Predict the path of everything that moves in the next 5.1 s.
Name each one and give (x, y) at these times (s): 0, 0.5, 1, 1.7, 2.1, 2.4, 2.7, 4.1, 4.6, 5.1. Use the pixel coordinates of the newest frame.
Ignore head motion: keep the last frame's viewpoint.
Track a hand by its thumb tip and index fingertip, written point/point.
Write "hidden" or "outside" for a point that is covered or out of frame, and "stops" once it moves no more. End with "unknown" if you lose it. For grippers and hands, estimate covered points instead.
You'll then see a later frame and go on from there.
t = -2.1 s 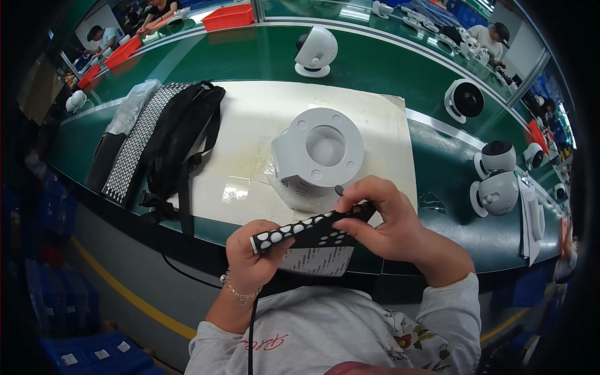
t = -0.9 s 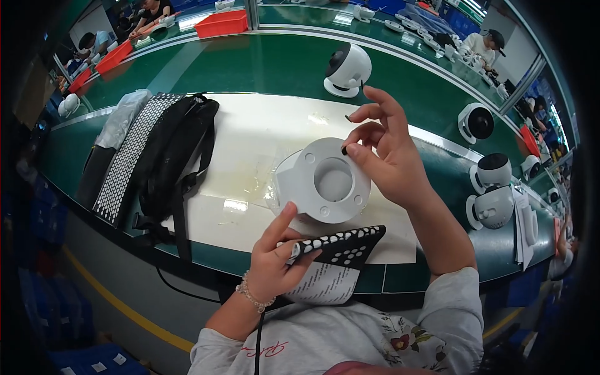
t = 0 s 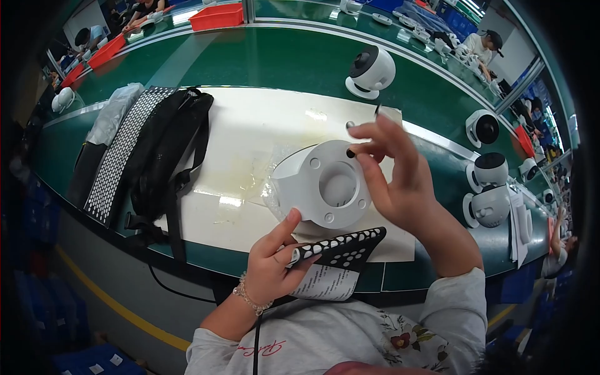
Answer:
black adhesive pad sheet: (336, 253) (336, 253) (334, 254) (325, 253) (322, 254) (328, 250) (328, 250) (331, 263) (331, 259) (317, 258)
small white round fan: (371, 71) (371, 71) (371, 71) (371, 71) (371, 71) (371, 71) (371, 71) (454, 109) (418, 128) (321, 182)
left hand: (312, 255)/(308, 245) (313, 255)/(308, 246) (312, 254)/(312, 243) (309, 249)/(311, 231) (307, 249)/(309, 232) (305, 246)/(305, 233) (305, 246)/(304, 233) (303, 269)/(300, 245) (305, 259)/(306, 239) (292, 253)/(289, 243)
right hand: (365, 163)/(372, 107) (334, 169)/(333, 112) (342, 200)/(334, 171) (342, 232)/(342, 215) (331, 247)/(331, 237) (364, 209)/(366, 205) (367, 218)/(367, 203) (423, 118)/(441, 116) (434, 118)/(437, 107) (351, 183)/(357, 149)

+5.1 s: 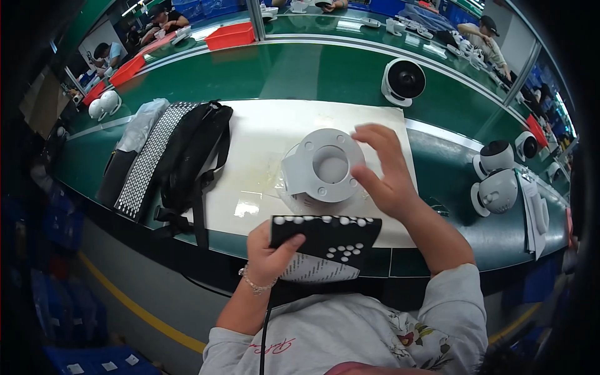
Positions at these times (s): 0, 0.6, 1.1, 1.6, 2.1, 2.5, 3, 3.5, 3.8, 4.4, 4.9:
black adhesive pad sheet: (324, 240) (313, 229) (317, 232) (332, 240) (331, 239) (336, 236) (340, 234) (340, 235) (339, 235) (338, 237) (332, 234)
left hand: (302, 236)/(299, 227) (290, 236)/(284, 221) (294, 236)/(287, 231) (306, 244)/(300, 243) (301, 243)/(300, 241) (309, 236)/(306, 228) (316, 231)/(311, 223) (316, 231)/(310, 225) (316, 230)/(308, 225) (317, 230)/(309, 225) (313, 227)/(301, 227)
right hand: (348, 169)/(351, 140) (361, 213)/(359, 190) (359, 216)/(360, 199) (354, 232)/(351, 193) (354, 224)/(362, 206) (362, 175)/(380, 116) (358, 143)/(360, 88) (337, 147)/(325, 98) (323, 149)/(310, 107) (339, 193)/(339, 185) (338, 215)/(338, 192)

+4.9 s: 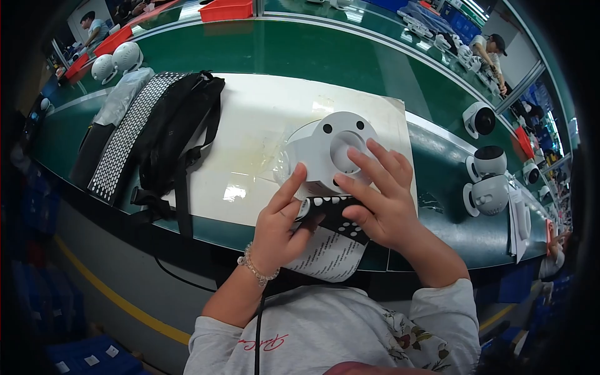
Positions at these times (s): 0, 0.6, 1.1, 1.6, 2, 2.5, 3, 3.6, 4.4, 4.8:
black adhesive pad sheet: (333, 225) (340, 224) (339, 223) (340, 225) (344, 227) (346, 234) (340, 234) (338, 236) (316, 214) (319, 219)
small white round fan: (330, 157) (330, 157) (330, 157) (330, 157) (330, 157) (345, 57) (449, 83) stops
small white round fan: (488, 162) (488, 162) (488, 162) (488, 162) (488, 162) (488, 162) (488, 162) (456, 146) (334, 154) (334, 154)
left hand: (313, 216)/(300, 216) (311, 216)/(299, 215) (310, 218)/(308, 207) (311, 219)/(313, 206) (312, 222)/(308, 216) (315, 239)/(319, 227) (309, 238)/(312, 223) (306, 230)/(307, 218) (285, 218)/(277, 200) (292, 227)/(287, 214)
right hand: (346, 206)/(346, 180) (374, 179)/(373, 175) (373, 177)/(367, 172) (375, 203)/(371, 180) (365, 133)/(361, 106) (364, 55)/(364, 54) (393, 124)/(404, 117) (455, 139)/(461, 134) (361, 209)/(370, 168) (369, 203)/(366, 175)

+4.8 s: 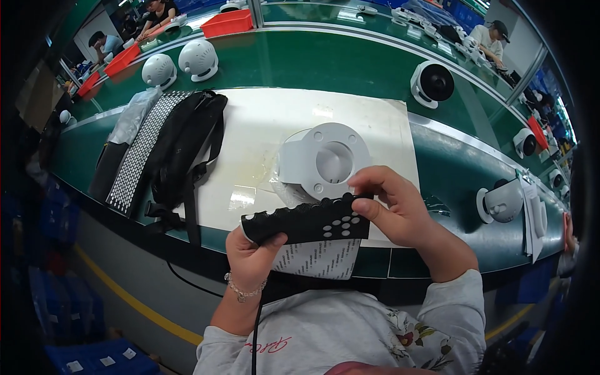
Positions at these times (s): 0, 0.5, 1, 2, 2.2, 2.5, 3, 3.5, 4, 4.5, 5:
black adhesive pad sheet: (307, 229) (308, 230) (315, 235) (338, 231) (338, 232) (340, 233) (334, 234) (329, 235) (328, 235) (326, 236) (335, 235)
left hand: (285, 236)/(279, 224) (284, 236)/(275, 231) (296, 241)/(289, 236) (315, 229)/(303, 228) (312, 232)/(309, 226) (316, 231)/(308, 226) (315, 230)/(306, 225) (316, 228)/(306, 224) (316, 226)/(305, 224) (314, 224)/(304, 223) (319, 224)/(307, 222)
right hand: (356, 211)/(351, 184) (356, 214)/(356, 208) (339, 226)/(353, 210) (364, 151)/(366, 96) (359, 165)/(347, 122) (331, 144)/(325, 111) (344, 160)/(321, 142) (327, 193)/(330, 191) (335, 217)/(331, 200) (329, 224)/(334, 216) (363, 192)/(362, 189)

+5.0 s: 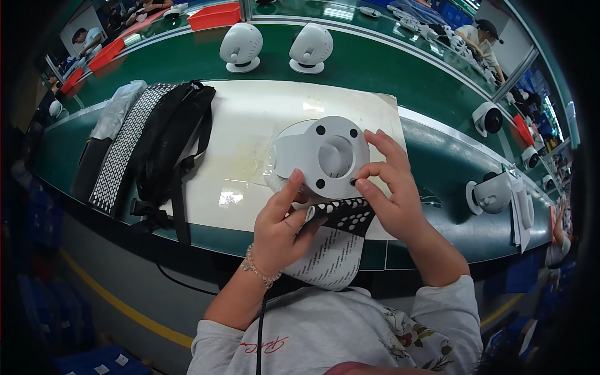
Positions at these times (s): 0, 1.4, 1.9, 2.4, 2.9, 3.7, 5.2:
black adhesive pad sheet: (334, 228) (340, 232) (341, 232) (334, 240) (322, 229) (323, 235) (335, 227)
small white round fan: (322, 159) (422, 79) (497, 122) stops
small white round fan: (311, 48) (311, 48) (363, 50) (338, 116) (322, 156) stops
left hand: (317, 218)/(305, 216) (314, 239)/(314, 223) (314, 240)/(308, 229) (311, 240)/(310, 223) (299, 230)/(296, 215) (311, 233)/(309, 222) (310, 230)/(292, 229)
right hand: (363, 183)/(362, 180) (407, 97)/(410, 98) (341, 83)/(350, 71) (373, 91)/(362, 84) (352, 218)/(351, 191) (345, 227)/(349, 224) (335, 148)/(326, 102)

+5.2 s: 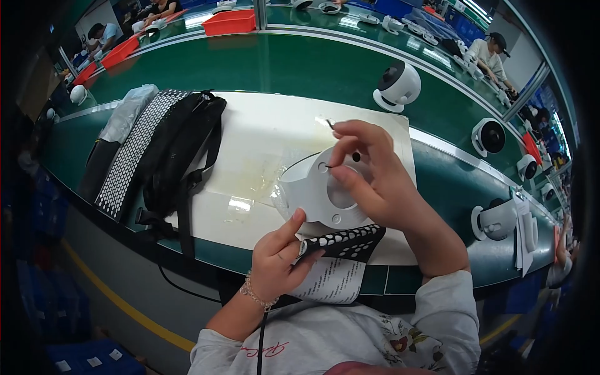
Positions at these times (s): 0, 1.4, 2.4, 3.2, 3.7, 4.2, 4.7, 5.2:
black adhesive pad sheet: (337, 251) (331, 253) (336, 250) (338, 256) (338, 260) (338, 264) (336, 263) (308, 248)
small white round fan: (325, 189) (325, 189) (325, 189) (340, 175) (394, 79) (407, 87) stops
small white round fan: (397, 86) (397, 86) (397, 86) (397, 86) (397, 86) (474, 120) (384, 153) (336, 181)
left hand: (313, 252)/(295, 251) (318, 245)/(306, 241) (314, 245)/(298, 246) (311, 258)/(299, 254) (310, 265)/(300, 258) (310, 269)/(297, 261) (314, 257)/(314, 238) (273, 244)/(270, 233)
right hand: (343, 177)/(336, 130) (343, 238)/(347, 216) (371, 207)/(371, 201) (351, 144)/(341, 131) (379, 103)/(379, 101) (452, 136)/(461, 133) (412, 131)/(403, 115) (352, 254)/(367, 213)

